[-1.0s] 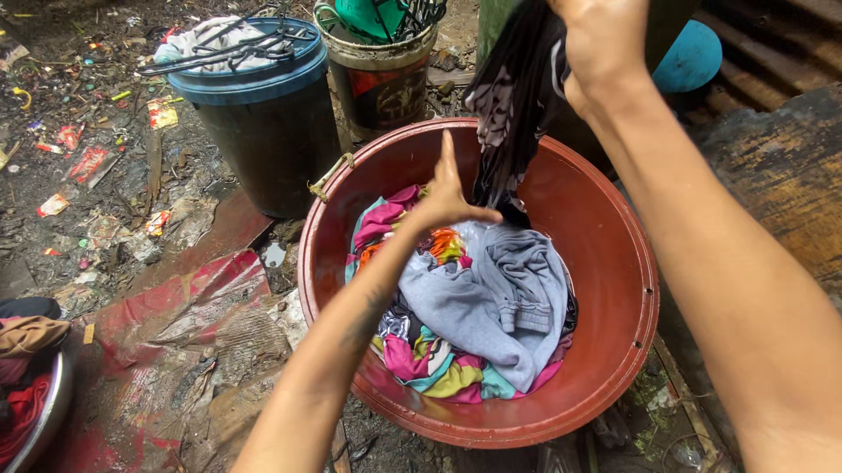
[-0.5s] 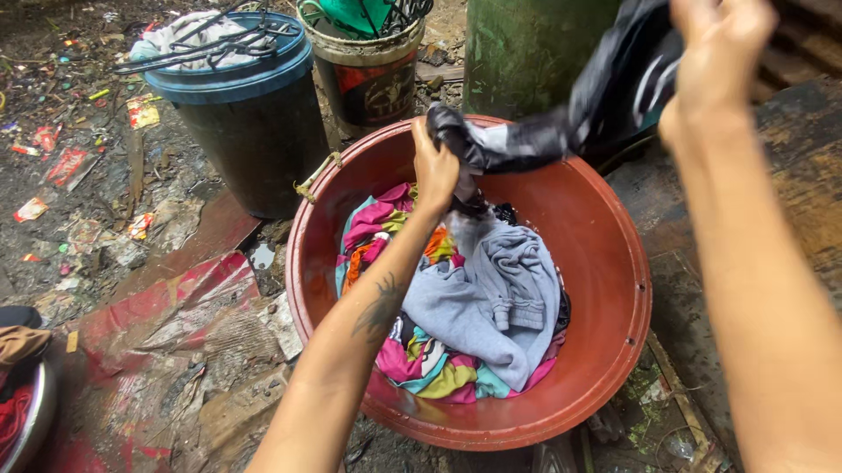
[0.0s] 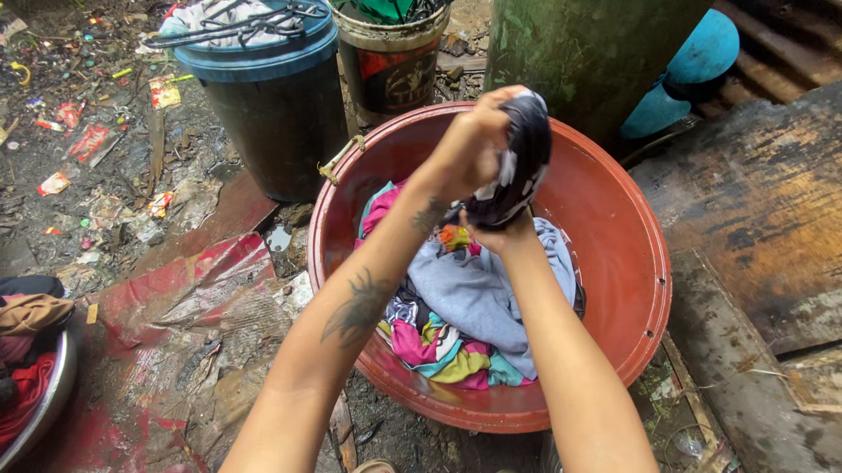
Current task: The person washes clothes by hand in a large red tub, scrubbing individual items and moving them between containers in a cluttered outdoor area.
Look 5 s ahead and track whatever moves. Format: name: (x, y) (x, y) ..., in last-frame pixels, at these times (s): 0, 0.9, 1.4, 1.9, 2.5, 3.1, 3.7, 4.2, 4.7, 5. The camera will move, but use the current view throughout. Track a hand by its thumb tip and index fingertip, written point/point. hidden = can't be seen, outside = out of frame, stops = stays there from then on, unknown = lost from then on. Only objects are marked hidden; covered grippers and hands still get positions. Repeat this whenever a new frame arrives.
black and white patterned garment: (517, 164) (485, 176) (491, 162) (505, 210) (487, 195) (462, 145) (312, 127) (21, 145) outside outside
left hand: (501, 133)/(520, 96) (462, 130)/(462, 130) (479, 138)/(508, 149) (526, 193)/(529, 206) (489, 149)/(499, 178) (411, 83)/(400, 95) (304, 73)/(267, 16) outside unknown
right hand: (514, 177)/(487, 167) (516, 161)/(500, 159) (499, 120)/(506, 105) (452, 268)/(458, 257) (484, 241)/(493, 226) (505, 127)/(526, 140) (368, 103)/(359, 71) (87, 184)/(99, 119) unknown

